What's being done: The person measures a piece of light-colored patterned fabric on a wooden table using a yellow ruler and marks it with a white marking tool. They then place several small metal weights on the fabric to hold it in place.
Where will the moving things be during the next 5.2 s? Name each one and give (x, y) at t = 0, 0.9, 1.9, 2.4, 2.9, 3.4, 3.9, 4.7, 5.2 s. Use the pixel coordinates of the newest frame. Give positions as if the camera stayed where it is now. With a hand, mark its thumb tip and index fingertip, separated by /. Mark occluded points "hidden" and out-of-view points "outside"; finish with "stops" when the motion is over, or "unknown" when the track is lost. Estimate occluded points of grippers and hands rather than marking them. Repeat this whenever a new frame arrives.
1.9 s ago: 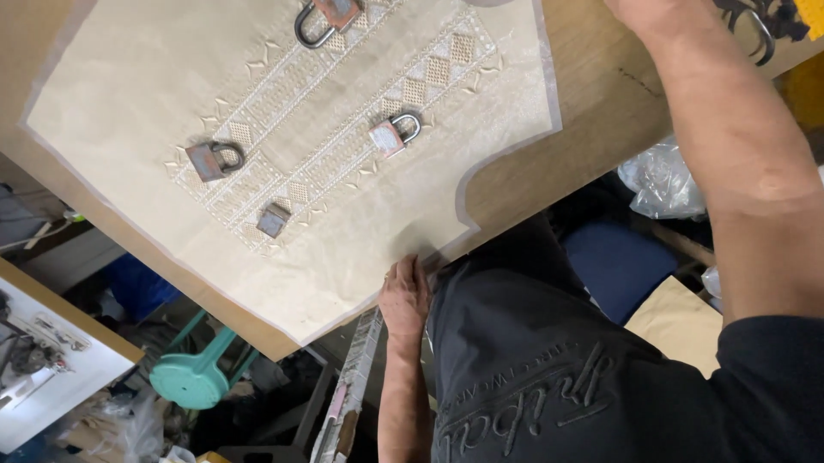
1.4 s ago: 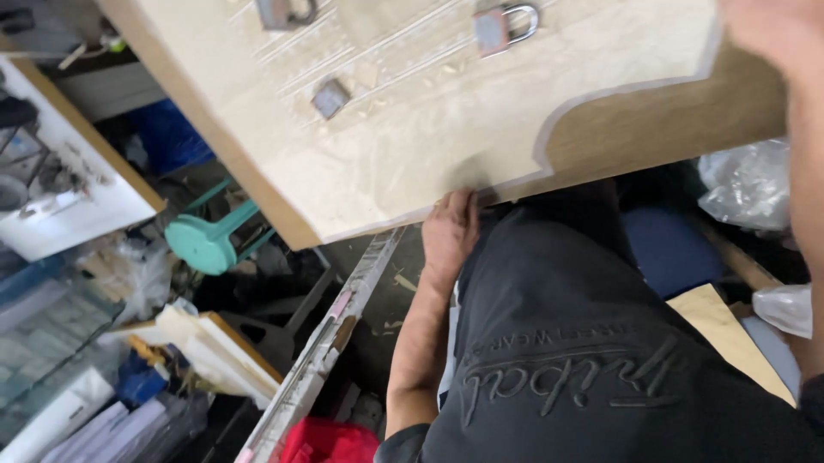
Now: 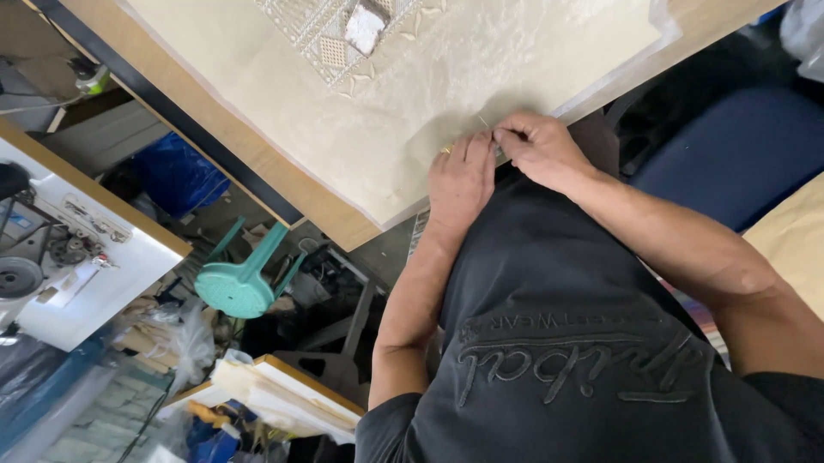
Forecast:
thin metal straight pin: (484, 123) hidden (489, 125) (495, 107) hidden hidden hidden hidden hidden
left hand: (494, 145)/(488, 134) (474, 139)/(477, 136) (479, 135)/(475, 125) (477, 136)/(485, 129) (474, 51)/(471, 39) outside outside (541, 78)/(541, 75) (550, 90)/(555, 87)
right hand: (500, 128)/(494, 131) (514, 136)/(513, 118) (518, 132)/(509, 116) (520, 132)/(507, 116) (502, 146)/(494, 113) (525, 131)/(509, 106) (571, 91)/(575, 54) (569, 91)/(573, 66) (561, 101)/(565, 94)

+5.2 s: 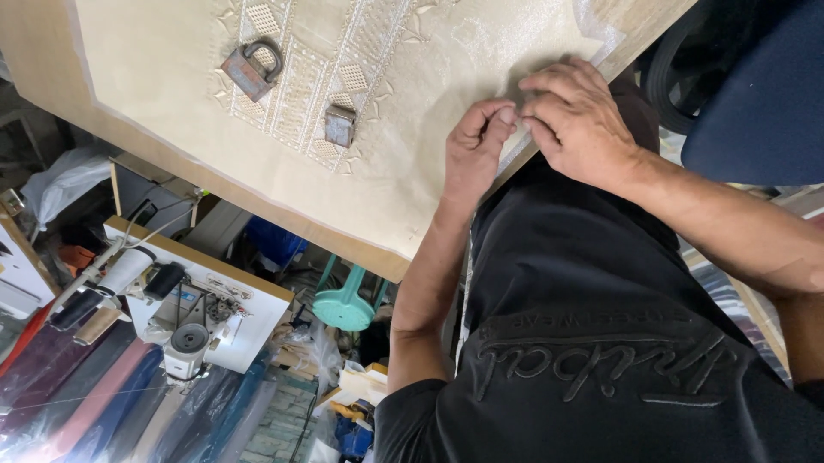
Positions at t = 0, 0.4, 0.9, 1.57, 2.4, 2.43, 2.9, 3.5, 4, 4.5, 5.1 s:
thin metal straight pin: (520, 118) (520, 138) hidden hidden hidden hidden hidden hidden hidden (484, 137) (484, 137)
left hand: (510, 114)/(516, 108) (511, 142)/(512, 138) (494, 106)/(490, 105) (499, 114)/(501, 113) (423, 62)/(415, 56) (423, 57)/(414, 51) (417, 24)/(415, 32) (425, 47)/(422, 51) (465, 60)/(467, 54) (561, 38)/(560, 53) (565, 24)/(566, 34)
right hand: (524, 120)/(526, 113) (528, 132)/(536, 132) (520, 119)/(524, 89) (526, 104)/(525, 81) (525, 108)/(516, 86) (525, 107)/(517, 87) (537, 95)/(526, 64) outside outside (605, 21)/outside (603, 22)/outside

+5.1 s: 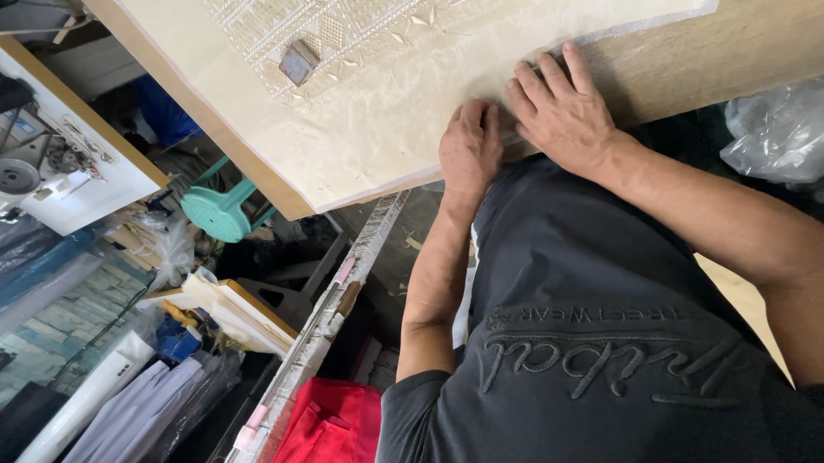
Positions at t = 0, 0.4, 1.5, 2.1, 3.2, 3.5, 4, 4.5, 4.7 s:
left hand: (492, 109)/(490, 115) (496, 102)/(496, 103) (482, 55)/(480, 49) (498, 43)/(493, 48) (489, 60)/(485, 51) (493, 55)/(486, 51) (488, 48)/(493, 47) (487, 48)/(504, 45) (494, 45)/(504, 43)
right hand: (516, 122)/(509, 82) (515, 106)/(507, 78) (513, 90)/(528, 44) (508, 90)/(525, 38) (512, 75)/(524, 39) (511, 77)/(522, 39) (517, 71)/(534, 23) (517, 72)/(530, 32) (518, 71)/(530, 33)

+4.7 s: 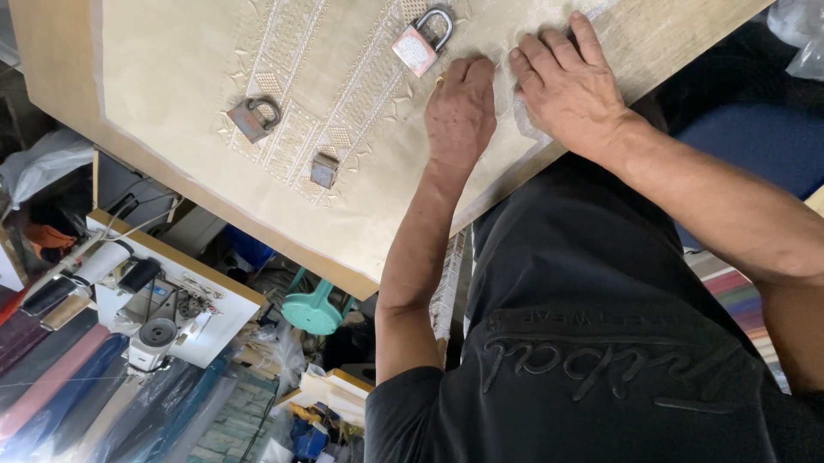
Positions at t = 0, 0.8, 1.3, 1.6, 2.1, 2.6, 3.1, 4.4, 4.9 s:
left hand: (483, 75)/(491, 69) (401, 133)/(392, 138) (396, 126)/(396, 129) (490, 66)/(491, 81) (511, 32)/(521, 32) (514, 30)/(520, 33) (513, 27)/(527, 24) (584, 99)/(578, 86) outside
right hand: (515, 86)/(511, 50) (513, 110)/(502, 71) (522, 91)/(517, 51) (565, 66)/(568, 13) (556, 59)/(562, 11) stops

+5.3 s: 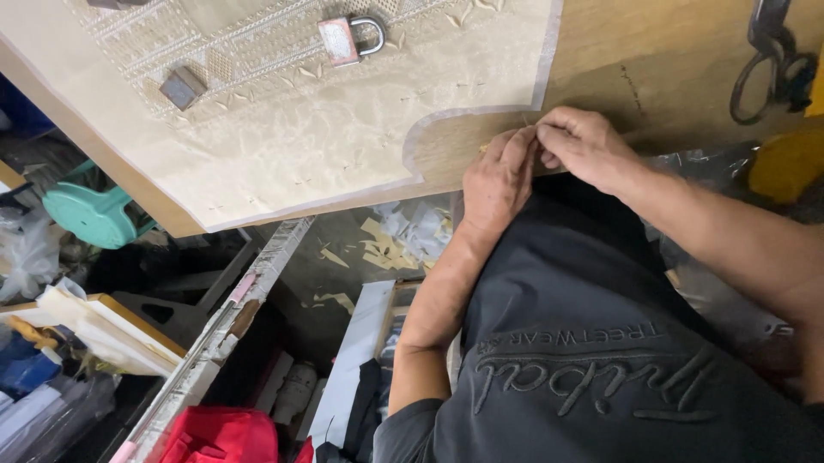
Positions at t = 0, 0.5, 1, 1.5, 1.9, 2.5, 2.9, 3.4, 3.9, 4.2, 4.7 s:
thin metal straight pin: (525, 122) hidden hidden hidden (513, 88) (513, 86) hidden hidden hidden hidden hidden
left hand: (535, 146)/(536, 131) (505, 116)/(506, 104) (507, 114)/(508, 103) (506, 113)/(505, 108) (510, 111)/(508, 105) (510, 100)/(508, 92) (509, 96)/(499, 97) outside (567, 139)/(584, 110) (581, 110)/(578, 85) (535, 103)/(534, 88)
right hand: (537, 128)/(532, 133) (533, 92)/(533, 86) (530, 88)/(530, 80) (536, 83)/(531, 78) (531, 81)/(528, 77) (530, 81)/(524, 73) (524, 85)/(527, 74) (538, 83)/(525, 75) outside (602, 62)/(602, 64) (544, 88)/(539, 86)

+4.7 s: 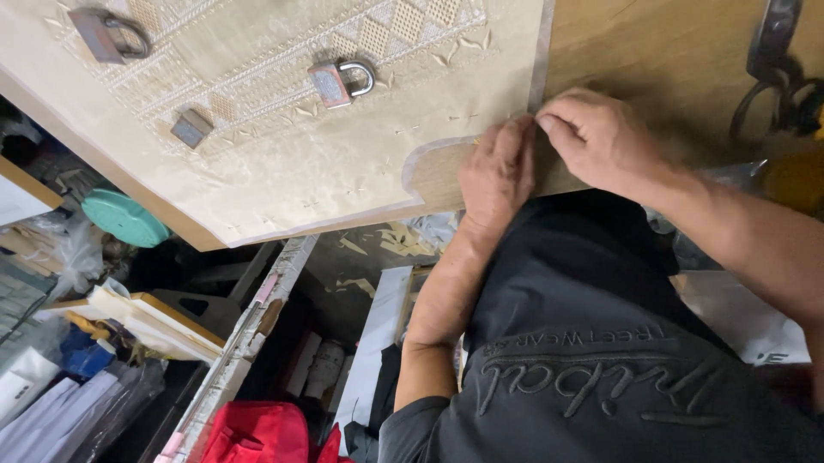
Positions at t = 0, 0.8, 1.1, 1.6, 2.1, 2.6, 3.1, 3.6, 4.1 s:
left hand: (532, 133)/(531, 118) (511, 82)/(505, 90) (504, 79)/(499, 90) (488, 83)/(489, 74) (503, 70)/(502, 64) (506, 59)/(501, 72) (505, 61)/(506, 65) (506, 66)/(499, 63) (508, 124)/(501, 118)
right hand: (540, 118)/(536, 116) (531, 54)/(528, 38) (526, 56)/(535, 3) unknown

